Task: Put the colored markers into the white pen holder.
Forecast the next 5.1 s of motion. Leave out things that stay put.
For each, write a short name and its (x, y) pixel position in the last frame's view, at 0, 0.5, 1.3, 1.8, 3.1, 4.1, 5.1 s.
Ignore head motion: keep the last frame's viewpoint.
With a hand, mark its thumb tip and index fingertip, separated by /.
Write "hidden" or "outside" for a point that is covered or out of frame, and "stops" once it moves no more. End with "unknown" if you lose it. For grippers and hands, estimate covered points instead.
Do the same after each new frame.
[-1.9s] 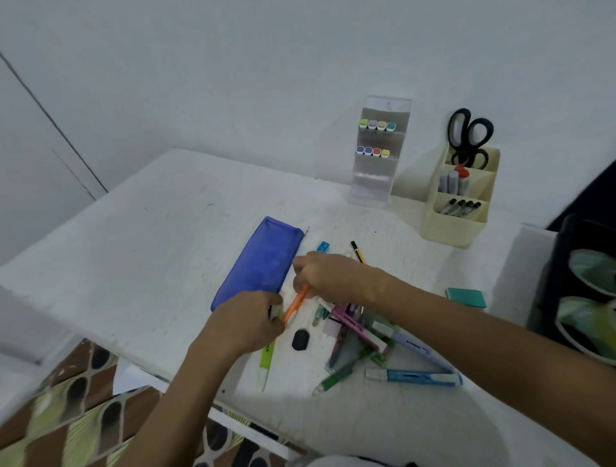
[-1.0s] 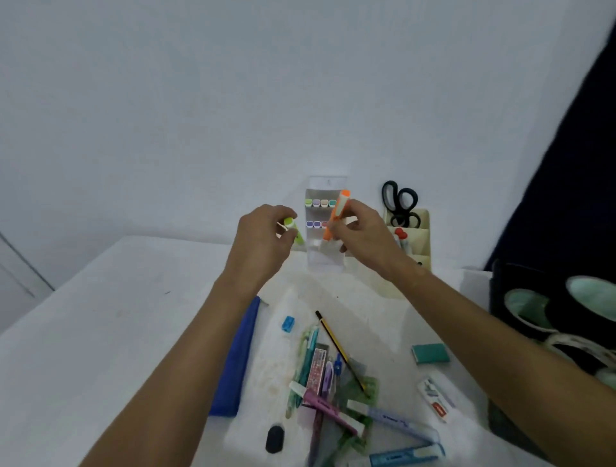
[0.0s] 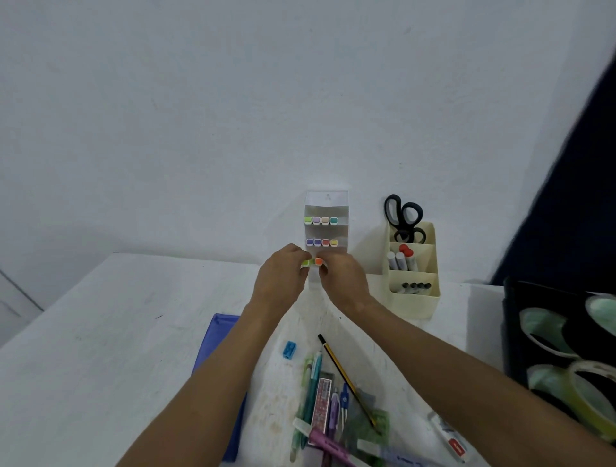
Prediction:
pink highlighter: (328, 444) (328, 444) (328, 444) (328, 444) (316, 270) (327, 264) (326, 264)
lavender highlighter: (397, 455) (397, 455) (397, 455) (397, 455) (367, 288) (335, 266) (333, 264)
left hand: (308, 262)/(309, 253) (310, 260)/(312, 257) (311, 279)/(313, 249) (309, 305)/(309, 291) (325, 284)/(321, 273) (333, 260)/(332, 260) (326, 262)/(319, 260)
right hand: (319, 261)/(317, 261) (318, 263)/(316, 260) (326, 272)/(323, 258) (330, 301)/(330, 281) (367, 290)/(367, 284) (340, 270)/(333, 266) (338, 266)/(334, 266)

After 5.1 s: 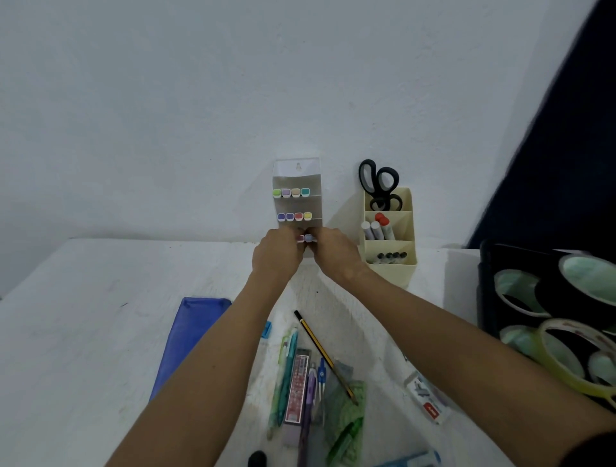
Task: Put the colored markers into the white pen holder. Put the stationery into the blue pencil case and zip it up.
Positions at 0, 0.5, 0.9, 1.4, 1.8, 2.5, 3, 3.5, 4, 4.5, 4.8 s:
blue highlighter: (409, 462) (409, 462) outside (355, 393) (327, 245) (320, 238) stops
blue mesh pencil case: (188, 342) (188, 342) (188, 342) (188, 342) (188, 342) (188, 342) (188, 342) (188, 342) (188, 342) (188, 342) (189, 366)
left hand: (300, 235)/(292, 234) (296, 295)/(292, 280) (283, 325)/(277, 308) (278, 306)/(271, 322) (274, 285)/(268, 293) (272, 289)/(271, 283) (269, 288)/(270, 280) (268, 288)/(269, 280) (265, 282)/(261, 306) (205, 361)/(194, 367) (207, 388)/(194, 405)
right hand: (313, 239)/(309, 239) (324, 307)/(321, 289) outside/(391, 451) (375, 393)/(373, 377) (331, 249)/(335, 233) (316, 240)/(315, 231) (320, 240)/(319, 231) (319, 236)/(318, 237) (308, 251)/(309, 240) (235, 365)/(236, 366) (223, 381)/(224, 376)

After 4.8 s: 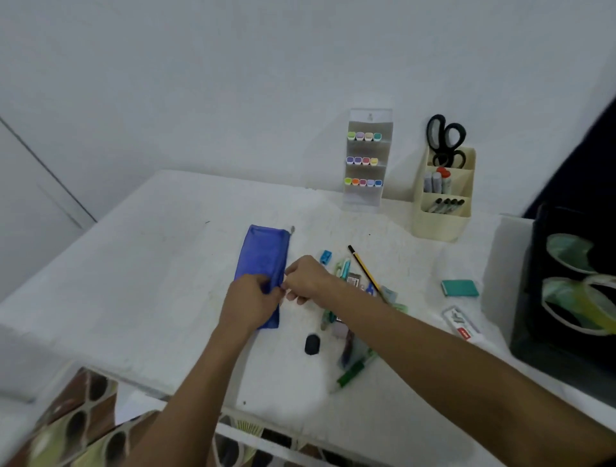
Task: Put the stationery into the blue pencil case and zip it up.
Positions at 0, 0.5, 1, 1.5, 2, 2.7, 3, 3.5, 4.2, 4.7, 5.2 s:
blue mesh pencil case: (262, 270) (311, 245) (547, 262) (506, 268) (435, 256) (417, 274) (418, 274) (422, 269) (420, 275) (418, 268) (418, 268)
translucent gray ruler: (369, 329) (369, 329) hidden hidden hidden (332, 311) (418, 272) (419, 271) (415, 271) (414, 269) (412, 267)
yellow and black pencil: (368, 273) (368, 273) (368, 273) (368, 273) (368, 273) (368, 273) (364, 266) (358, 254) (351, 240) (418, 261) (423, 255)
teal rectangular eraser: (459, 288) (459, 288) (459, 288) (420, 282) (359, 263) stops
left hand: (276, 286)/(265, 297) (273, 260)/(287, 256) (449, 299)/(436, 277) (435, 298)/(423, 284) (358, 264)/(340, 253) (341, 292)/(328, 286) (406, 255)/(408, 267) (354, 254)/(354, 253) (343, 234)/(343, 248) (412, 247)/(408, 258) (388, 246)/(386, 249)
right hand: (288, 285)/(287, 284) (346, 235)/(328, 231) (548, 238)/(518, 240) (503, 244)/(491, 255) (443, 228)/(418, 221) (424, 250)/(407, 235) (426, 248)/(407, 235) (429, 245)/(415, 239) (419, 251)/(403, 242) (423, 240)/(411, 228) (427, 239)/(411, 230)

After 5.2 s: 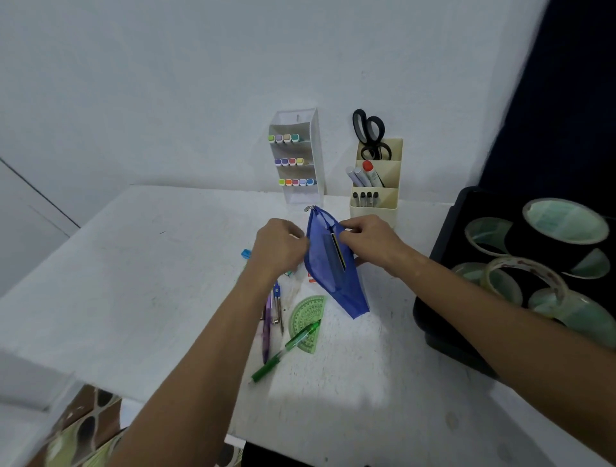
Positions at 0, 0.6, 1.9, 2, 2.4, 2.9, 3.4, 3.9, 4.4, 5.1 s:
green pen: (285, 351) (286, 351) (339, 247) (339, 247) (340, 250) (340, 250) (342, 250) (341, 250) hidden hidden
purple pen: (267, 329) (267, 329) (267, 329) (267, 329) (267, 329) (266, 306) (318, 254) (332, 258) (328, 259) (333, 256)
pale green pen: (236, 287) (236, 287) (236, 287) (236, 287) (236, 287) (236, 287) (236, 287) (236, 287) (236, 287) (241, 270)
left hand: (300, 243)/(303, 246) (296, 357)/(286, 344) (275, 260)/(279, 258) (263, 265)/(264, 265) (271, 315)/(265, 320) (279, 322)/(272, 309) (316, 267)/(319, 274) (309, 260)/(314, 267) (239, 278)/(243, 279) (250, 267)/(249, 276)

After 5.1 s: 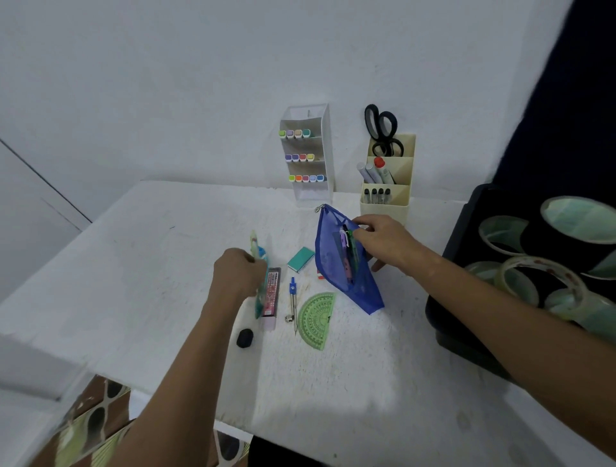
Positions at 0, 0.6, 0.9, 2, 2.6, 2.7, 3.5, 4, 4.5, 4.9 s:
pale green pen: (256, 265) (349, 250) stops
teal pen: (261, 291) (261, 291) (261, 291) (307, 252) (365, 246) (364, 247) (363, 251) (364, 246) (363, 247) (359, 250)
blue and metal drawing compass: (293, 301) (293, 301) (293, 301) (293, 301) (293, 301) (293, 301) (296, 288) (351, 257) (361, 254) hidden
left hand: (259, 262)/(258, 272) (332, 248)/(339, 253) (284, 251)/(293, 245) (303, 246)/(306, 251) (308, 238)/(312, 236) (299, 246)/(303, 244) (296, 283)/(290, 289) (346, 239)/(344, 251) (307, 238)/(312, 233) (273, 256)/(270, 252)
right hand: (355, 228)/(350, 218) (359, 226)/(353, 217) (355, 227)/(351, 217) (358, 225)/(353, 216) (372, 225)/(366, 228) (370, 225)/(365, 228) (366, 225)/(360, 227) (364, 225)/(359, 223) (365, 225)/(358, 230) (363, 226)/(358, 228)

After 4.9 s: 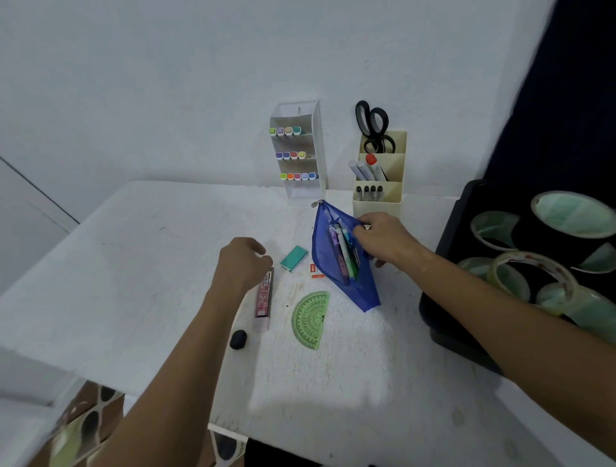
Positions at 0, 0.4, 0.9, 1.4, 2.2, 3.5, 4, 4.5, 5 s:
pink pencil lead case: (264, 298) (265, 296) (337, 254) (354, 245) (350, 243) hidden hidden hidden hidden
left hand: (266, 256)/(262, 252) (275, 286)/(264, 285) (327, 232)/(323, 245) (294, 230)/(294, 220) (246, 260)/(249, 240) (271, 281)/(267, 269) (253, 332)/(243, 334) (337, 268)/(341, 277) (304, 286)/(300, 285)
right hand: (356, 224)/(350, 226) (343, 228)/(342, 220) (348, 226)/(344, 219) (365, 224)/(361, 235) (352, 225)/(345, 227) (331, 234)/(335, 222) (332, 236)/(335, 228) (343, 232)/(338, 226) (340, 232)/(337, 225)

